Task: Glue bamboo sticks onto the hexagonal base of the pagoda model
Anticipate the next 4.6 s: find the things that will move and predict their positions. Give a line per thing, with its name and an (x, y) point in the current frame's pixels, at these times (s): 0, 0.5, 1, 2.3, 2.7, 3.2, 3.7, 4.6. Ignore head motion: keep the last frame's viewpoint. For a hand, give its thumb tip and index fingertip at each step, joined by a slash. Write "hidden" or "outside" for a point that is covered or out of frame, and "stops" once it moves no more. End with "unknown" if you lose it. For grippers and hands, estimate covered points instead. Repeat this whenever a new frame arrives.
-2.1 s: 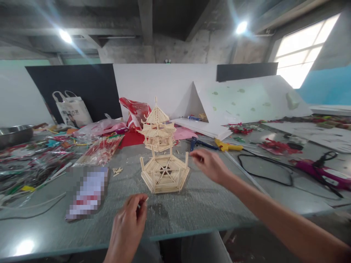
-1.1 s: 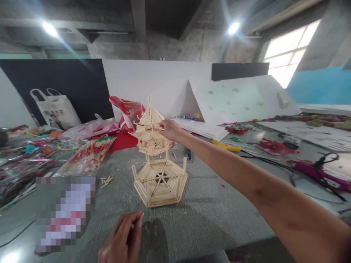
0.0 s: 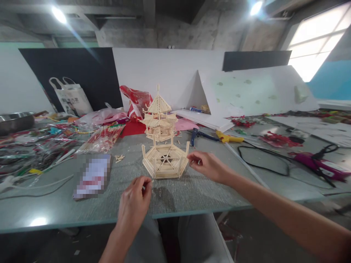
short bamboo stick: (151, 180) (167, 179) (167, 182) (152, 168) (150, 174) (148, 177) (153, 174) (155, 173)
left hand: (149, 184)/(151, 184) (163, 182)/(165, 183) (163, 185)/(165, 185) (151, 171)/(152, 173) (150, 176)/(150, 178) (146, 178)/(147, 179) (150, 178)/(153, 176) (151, 177)/(154, 177)
right hand: (192, 164)/(188, 162) (188, 170)/(182, 168) (185, 174)/(180, 175) (180, 175)/(176, 174) (180, 179)/(176, 178) (176, 176)/(178, 177) (183, 172)/(180, 170) (188, 171)/(185, 167)

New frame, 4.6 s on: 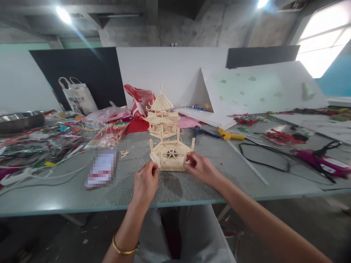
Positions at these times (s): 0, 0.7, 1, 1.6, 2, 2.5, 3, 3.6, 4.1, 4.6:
bamboo pagoda top: (162, 117) (160, 116) (161, 115) (166, 108) (167, 108) (167, 108) (167, 109) (166, 111) stops
short bamboo stick: (159, 167) (150, 170) (152, 169) (153, 170) (153, 168) (153, 166) (153, 167) (156, 167) (159, 168) (159, 167)
left hand: (155, 171)/(158, 171) (145, 172)/(149, 173) (147, 171)/(150, 173) (149, 171)/(151, 174) (149, 171)/(151, 173) (148, 168)/(150, 170) (149, 168)/(151, 170) (151, 169)/(154, 171) (155, 169)/(158, 171) (155, 168)/(158, 170)
right hand: (189, 166)/(187, 162) (161, 125)/(163, 123) (163, 121)/(161, 120) (172, 110)/(171, 108) (172, 110)/(172, 109) (172, 110)/(171, 109) (172, 111)/(171, 109) (170, 113)/(169, 111) (171, 116)/(169, 114) (169, 118)/(168, 115)

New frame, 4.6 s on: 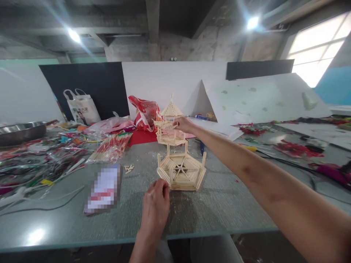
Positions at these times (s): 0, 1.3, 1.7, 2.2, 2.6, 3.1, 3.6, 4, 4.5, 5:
right hand: (175, 129)/(174, 126) (180, 135)/(173, 130) (195, 134)/(191, 130) (214, 185)/(211, 178) (200, 189)/(200, 185) (200, 186)/(199, 187) (201, 187)/(200, 188) (203, 188)/(200, 185) (233, 177)/(226, 170) (238, 151)/(236, 148)

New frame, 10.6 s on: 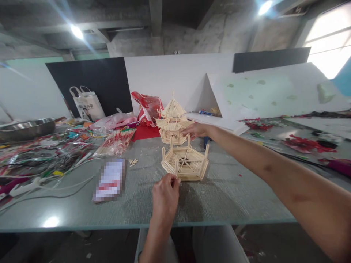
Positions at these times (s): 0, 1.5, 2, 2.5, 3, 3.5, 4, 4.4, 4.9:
right hand: (182, 134)/(182, 135) (176, 127)/(175, 132) (176, 127)/(175, 133) (176, 128)/(175, 133) (176, 129)/(175, 134) (176, 130)/(175, 134) stops

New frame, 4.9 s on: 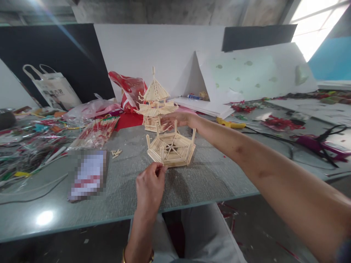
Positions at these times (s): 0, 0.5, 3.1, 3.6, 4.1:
yellow hot glue gun: (228, 123) (228, 123) hidden (247, 105) hidden

